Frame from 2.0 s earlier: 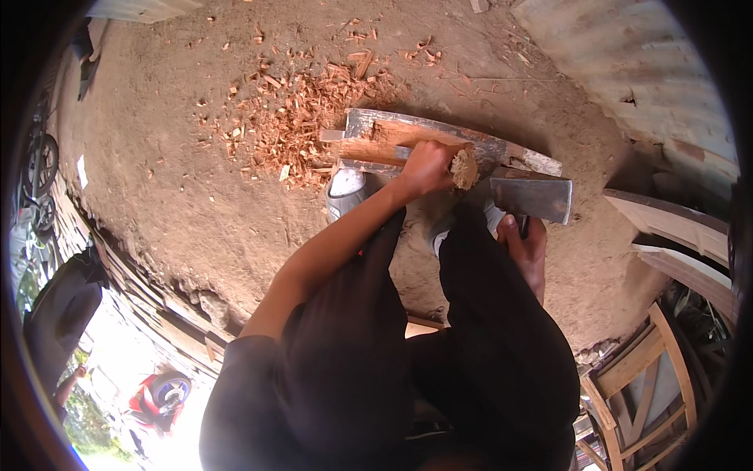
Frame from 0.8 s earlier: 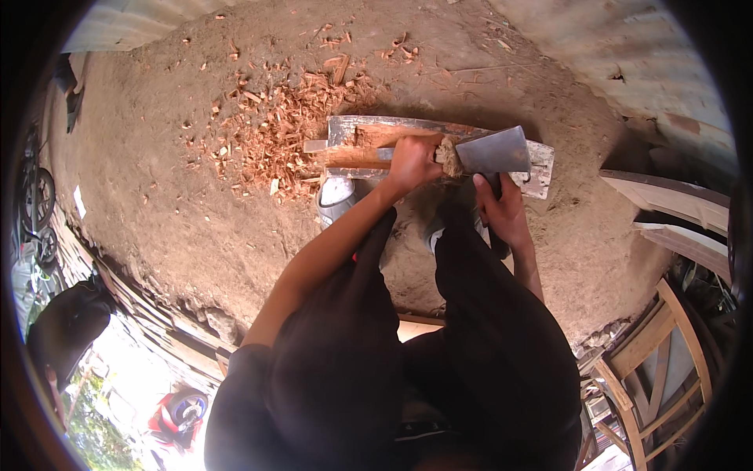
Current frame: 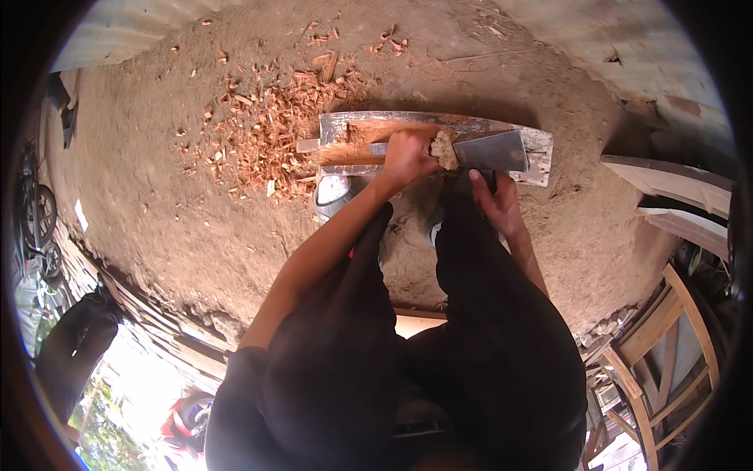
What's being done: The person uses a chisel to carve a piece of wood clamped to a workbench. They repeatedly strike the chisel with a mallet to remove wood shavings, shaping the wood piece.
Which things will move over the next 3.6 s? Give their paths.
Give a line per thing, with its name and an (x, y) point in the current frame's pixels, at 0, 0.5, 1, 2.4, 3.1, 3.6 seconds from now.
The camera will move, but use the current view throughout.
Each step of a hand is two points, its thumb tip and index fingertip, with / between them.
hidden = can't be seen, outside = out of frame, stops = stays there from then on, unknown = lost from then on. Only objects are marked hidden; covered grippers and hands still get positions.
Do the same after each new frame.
hatchet with dark handle: (492, 173) (497, 173) (504, 172) (491, 165) (507, 153) (489, 153)
right hand: (477, 171)/(480, 175) (480, 167)/(481, 175) (486, 167)/(486, 179) (476, 164)/(482, 181) (485, 150)/(488, 166) (472, 152)/(477, 166)

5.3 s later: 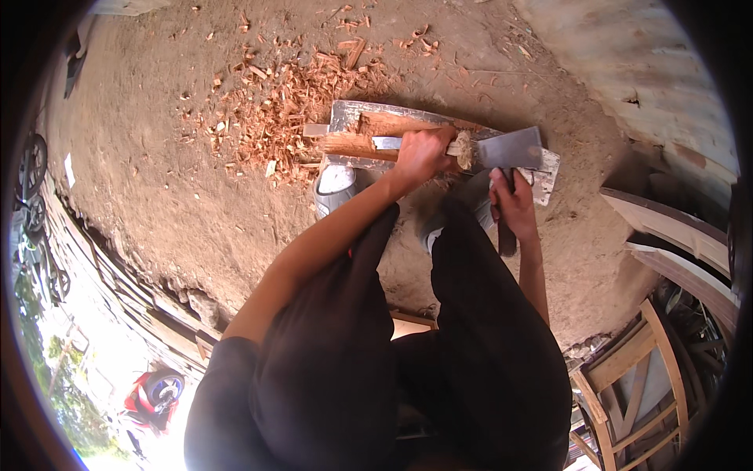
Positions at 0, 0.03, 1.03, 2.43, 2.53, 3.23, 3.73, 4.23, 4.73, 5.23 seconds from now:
chisel with frayed wooden handle: (424, 146) (423, 145) (421, 142) (419, 136) (420, 135) (418, 133) (412, 138) (409, 138) (406, 136) (394, 137)
hatchet with dark handle: (509, 172) (515, 171) (498, 170) (533, 162) (499, 161) (523, 161) (497, 162) (499, 161) (500, 157) (483, 164)
left hand: (453, 159)/(449, 134) (453, 159)/(450, 134) (454, 158)/(450, 133) (451, 149)/(444, 126) (450, 150)/(444, 127) (450, 143)/(443, 121) (449, 154)/(441, 127) (449, 156)/(438, 129) (441, 147)/(433, 126) (435, 149)/(424, 128)
right hand: (496, 169)/(495, 185) (501, 167)/(499, 182) (494, 161)/(493, 177) (513, 149)/(505, 160) (496, 153)/(490, 165) (501, 151)/(493, 162) (484, 164)/(483, 176) (489, 158)/(484, 170) (482, 155)/(480, 167) (472, 169)/(469, 179)

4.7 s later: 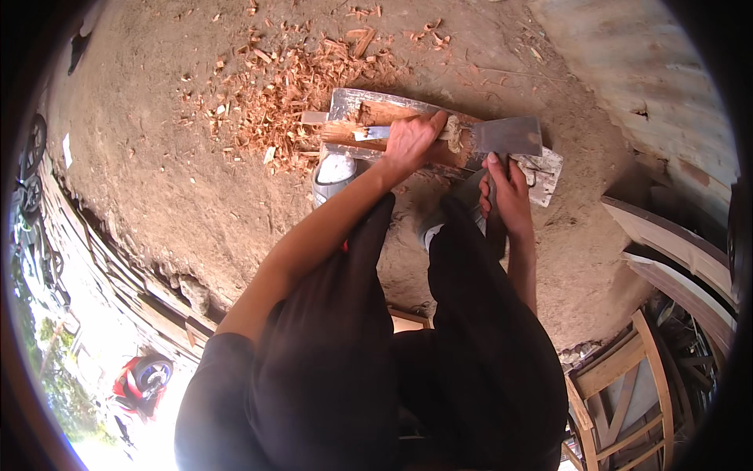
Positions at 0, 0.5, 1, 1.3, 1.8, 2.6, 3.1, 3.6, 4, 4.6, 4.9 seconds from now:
chisel with frayed wooden handle: (408, 133) (396, 133) (423, 148) (436, 148) (425, 126) (426, 134) (425, 143) (463, 159) (462, 150) (457, 146) (454, 142)
hatchet with dark handle: (504, 159) (486, 165) (515, 174) (530, 177) (509, 165) (515, 152) (519, 176) (549, 199) (546, 196) (534, 179) (536, 177)
left hand: (444, 146)/(436, 124) (437, 147)/(427, 126) (447, 168)/(461, 138) (453, 165)/(471, 137) (456, 129)/(453, 117) (454, 142)/(454, 128) (458, 161)/(461, 142) (486, 174)/(488, 162) (484, 162)/(485, 149) (482, 153)/(479, 142) (482, 147)/(477, 136)
right hand: (486, 156)/(482, 168) (474, 170)/(471, 180) (506, 171)/(497, 183) (522, 173)/(512, 183) (498, 169)/(494, 176) (496, 147)/(489, 154) (508, 175)/(502, 186) (541, 194)/(529, 200) (537, 192)/(524, 198) (520, 179)/(513, 187) (523, 175)/(514, 184)

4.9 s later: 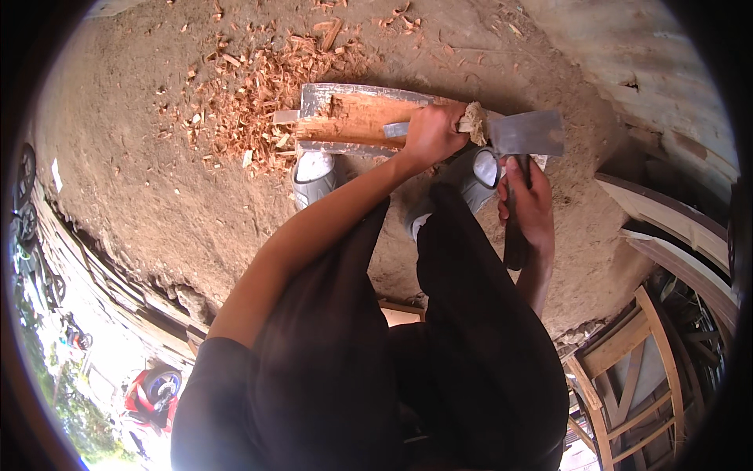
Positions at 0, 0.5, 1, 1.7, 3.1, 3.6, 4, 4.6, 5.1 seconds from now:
left hand: (464, 130)/(459, 119) (465, 134)/(460, 124) (464, 137)/(459, 125) (458, 136)/(457, 123) (456, 134)/(452, 122) stops

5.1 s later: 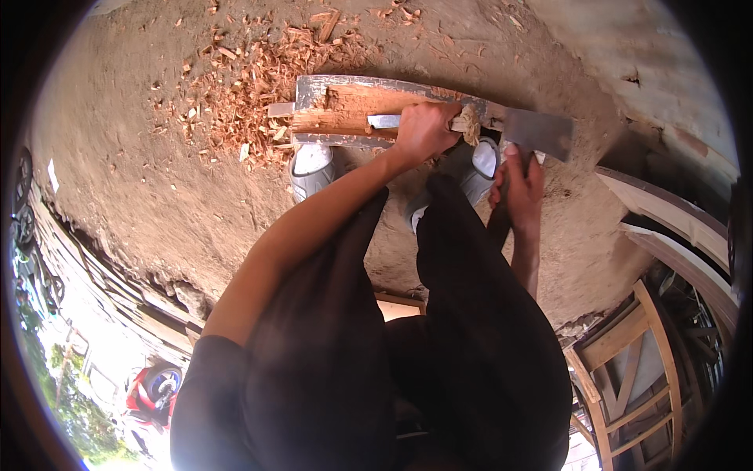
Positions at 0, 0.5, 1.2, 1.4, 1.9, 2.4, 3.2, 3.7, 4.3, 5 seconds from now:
chisel with frayed wooden handle: (424, 122) (417, 126) (409, 127) (411, 122) (438, 121) (442, 127) (440, 127) (441, 127) (441, 129) (436, 131)
hatchet with dark handle: (527, 154) (506, 151) (505, 151) (513, 157) (536, 167) (528, 170) (524, 165) (538, 160) (521, 165) (519, 167)
left hand: (455, 130)/(451, 120) (450, 131)/(446, 120) (442, 133)/(441, 122) (442, 128)/(439, 118) (463, 127)/(459, 113) (468, 136)/(466, 124) stops
right hand: (506, 148)/(500, 160) (494, 153)/(491, 164) (493, 151)/(487, 162) (504, 152)/(490, 159) (524, 164)/(511, 167) (514, 170)/(506, 170) (513, 168)/(506, 168) (520, 154)/(514, 160) (514, 159)/(507, 168) (512, 163)/(505, 168)

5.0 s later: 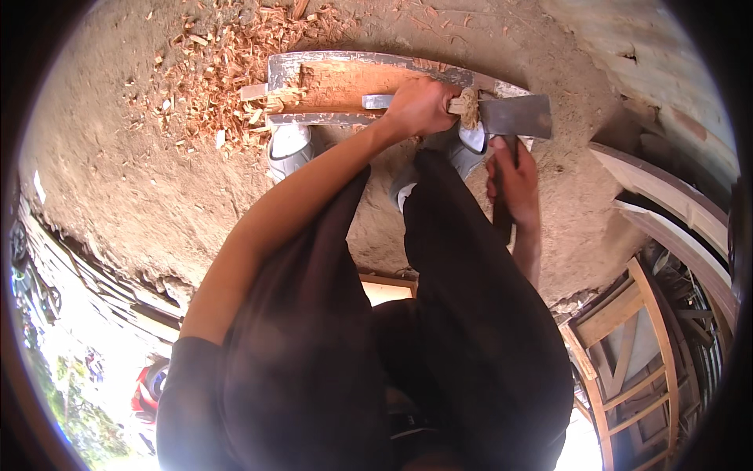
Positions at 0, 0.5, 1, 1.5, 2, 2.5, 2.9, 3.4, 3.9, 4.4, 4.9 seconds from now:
hatchet with dark handle: (511, 140) (509, 139) (521, 146) (532, 142) (536, 138) (526, 133) (536, 138) (513, 135) (505, 137) (522, 135) (505, 132)
right hand: (503, 136)/(496, 142) (496, 138)/(492, 145) (511, 142)/(499, 147) (523, 138)/(507, 143) (515, 133)/(503, 135) (512, 130)/(502, 136) (520, 132)/(508, 136) (502, 133)/(495, 142) (501, 134)/(494, 140) (509, 130)/(498, 138) (496, 130)/(490, 139)

